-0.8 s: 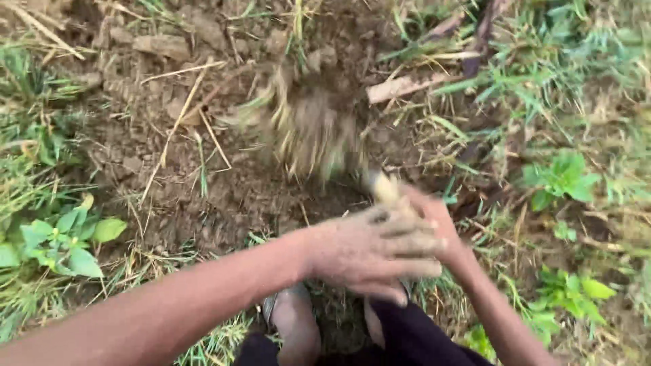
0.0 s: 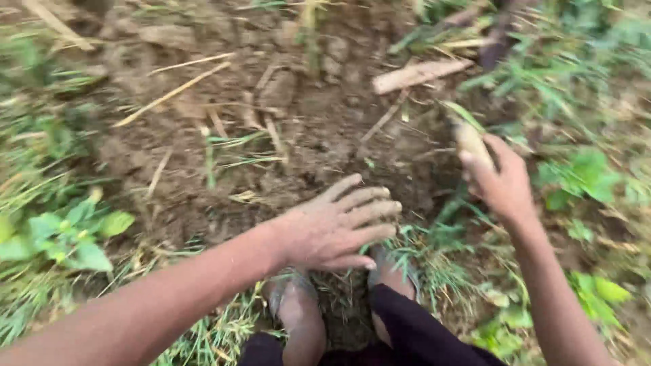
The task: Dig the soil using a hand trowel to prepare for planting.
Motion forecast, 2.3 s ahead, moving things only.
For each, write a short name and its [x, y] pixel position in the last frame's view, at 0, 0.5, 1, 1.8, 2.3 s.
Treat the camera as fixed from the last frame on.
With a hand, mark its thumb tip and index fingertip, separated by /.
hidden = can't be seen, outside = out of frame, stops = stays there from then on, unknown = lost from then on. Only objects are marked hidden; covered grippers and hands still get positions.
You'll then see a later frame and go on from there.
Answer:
hand trowel with wooden handle: [463, 130] [449, 124] [556, 238] [410, 171] outside
flat pointed piece of wood: [420, 74] [412, 91] [381, 135] stops
left hand: [375, 274]/[395, 232] [369, 276]/[392, 238] [345, 267]/[373, 232] [377, 207]/[406, 157] [355, 189]/[367, 137]
right hand: [469, 163]/[474, 141] [447, 166]/[470, 135] [585, 289]/[592, 255] [431, 219]/[445, 189] [430, 11]/outside

